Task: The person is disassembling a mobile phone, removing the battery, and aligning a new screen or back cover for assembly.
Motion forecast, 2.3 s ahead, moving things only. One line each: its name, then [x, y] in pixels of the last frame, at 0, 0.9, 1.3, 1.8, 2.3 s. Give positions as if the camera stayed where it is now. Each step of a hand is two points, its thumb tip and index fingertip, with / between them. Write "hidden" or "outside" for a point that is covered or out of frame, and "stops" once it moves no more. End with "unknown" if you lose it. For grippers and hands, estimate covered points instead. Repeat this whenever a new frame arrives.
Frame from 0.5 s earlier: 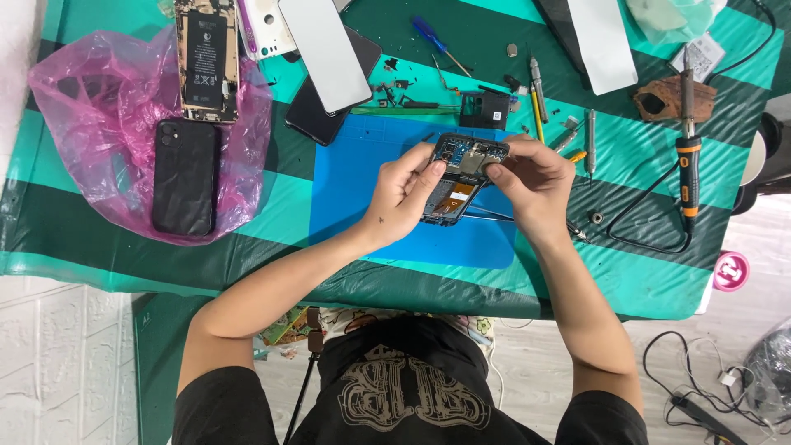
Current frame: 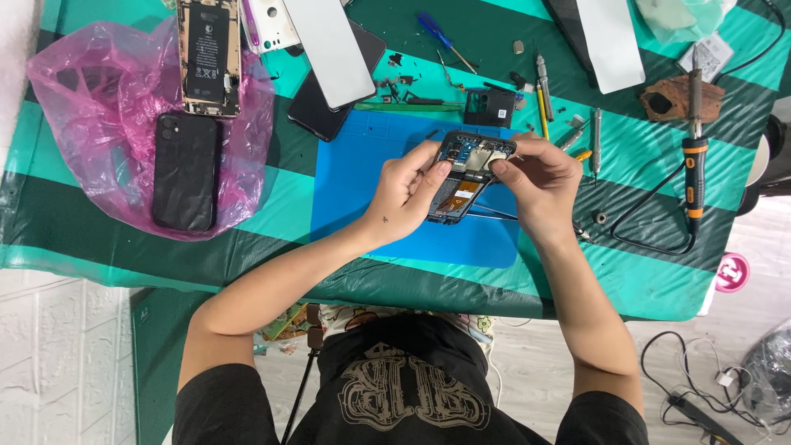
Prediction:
left hand: [442, 165]/[459, 162] [447, 165]/[466, 158] [441, 162]/[462, 140] [435, 169]/[450, 164] [439, 166]/[456, 159]

